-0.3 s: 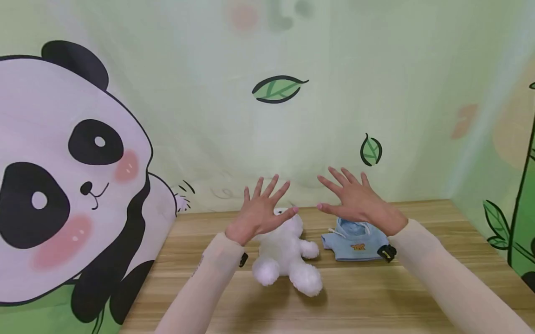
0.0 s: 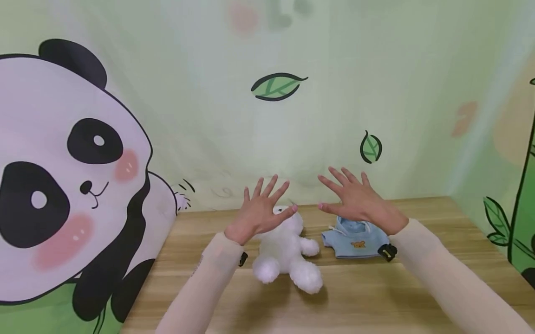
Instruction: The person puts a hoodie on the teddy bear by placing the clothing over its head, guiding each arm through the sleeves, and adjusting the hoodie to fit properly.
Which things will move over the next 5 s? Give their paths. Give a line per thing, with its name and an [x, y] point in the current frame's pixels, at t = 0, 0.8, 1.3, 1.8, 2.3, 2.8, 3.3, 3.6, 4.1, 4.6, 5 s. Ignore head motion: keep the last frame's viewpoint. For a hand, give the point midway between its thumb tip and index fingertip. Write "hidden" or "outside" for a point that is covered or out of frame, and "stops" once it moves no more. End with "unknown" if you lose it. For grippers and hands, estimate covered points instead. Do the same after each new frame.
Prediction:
right hand: [312, 189] [330, 192] [348, 197] [352, 203] [355, 207] [358, 218] [358, 223] [360, 225] [361, 227] [363, 223] [365, 214]

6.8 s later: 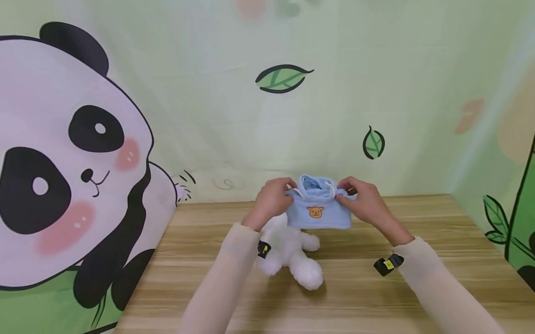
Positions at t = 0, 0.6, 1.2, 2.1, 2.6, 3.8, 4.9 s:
white teddy bear: [286, 247] [286, 247] [286, 247] [284, 253] [291, 252] [309, 258] [316, 257]
small light blue hoodie: [318, 205] [298, 215] [289, 227] [283, 228] [290, 227] [310, 230] [309, 228]
left hand: [288, 191] [272, 199] [268, 208] [258, 219] [265, 223] [293, 232] [298, 238]
right hand: [329, 191] [311, 202] [302, 217] [294, 226] [302, 223] [319, 223] [308, 239]

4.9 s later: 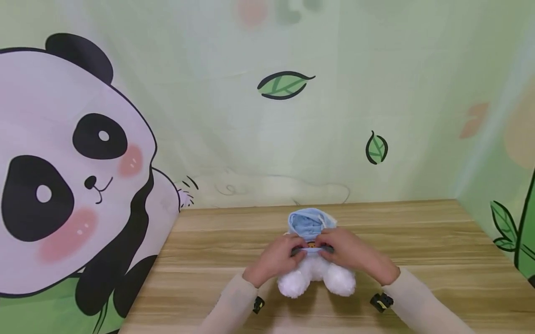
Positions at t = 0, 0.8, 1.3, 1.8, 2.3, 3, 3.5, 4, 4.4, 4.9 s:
white teddy bear: [316, 267] [315, 271] [320, 258] [320, 258] [320, 258] [320, 258] [320, 258] [320, 258] [320, 258] [324, 247]
small light blue hoodie: [312, 234] [313, 237] [312, 237] [313, 235] [316, 227] [316, 203] [316, 194] [315, 193] [313, 192] [317, 203]
left hand: [301, 244] [297, 235] [296, 242] [296, 234] [300, 217] [300, 196] [303, 186] [304, 191] [306, 199] [311, 214]
right hand: [310, 245] [310, 234] [313, 244] [316, 229] [313, 214] [316, 194] [315, 183] [314, 188] [318, 195] [322, 215]

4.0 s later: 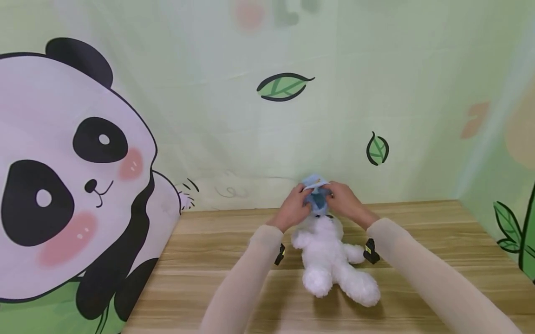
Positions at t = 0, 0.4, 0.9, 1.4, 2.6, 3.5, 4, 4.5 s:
small light blue hoodie: [317, 195] [315, 194] [318, 205] [313, 207] [311, 214] stops
left hand: [305, 192] [307, 201] [312, 216] [304, 219] [298, 226] [290, 224] stops
right hand: [315, 190] [320, 197] [323, 217] [315, 216] [316, 224] [324, 222] stops

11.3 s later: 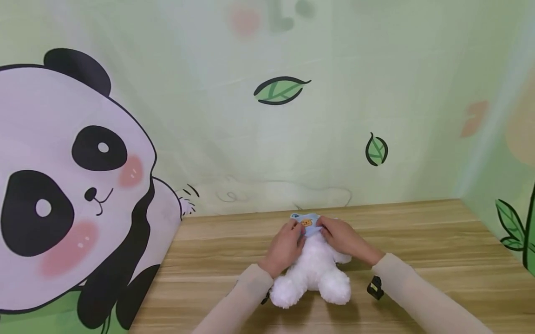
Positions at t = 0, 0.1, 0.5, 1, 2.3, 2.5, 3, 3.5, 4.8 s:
small light blue hoodie: [308, 225] [308, 224] [307, 227] [309, 230] [309, 239] [311, 242] [312, 246] [312, 249] [314, 251]
left hand: [299, 229] [298, 230] [298, 233] [303, 240] [302, 256] [302, 255] [304, 253] [302, 252] [301, 249]
right hand: [312, 224] [311, 225] [311, 230] [313, 235] [314, 254] stops

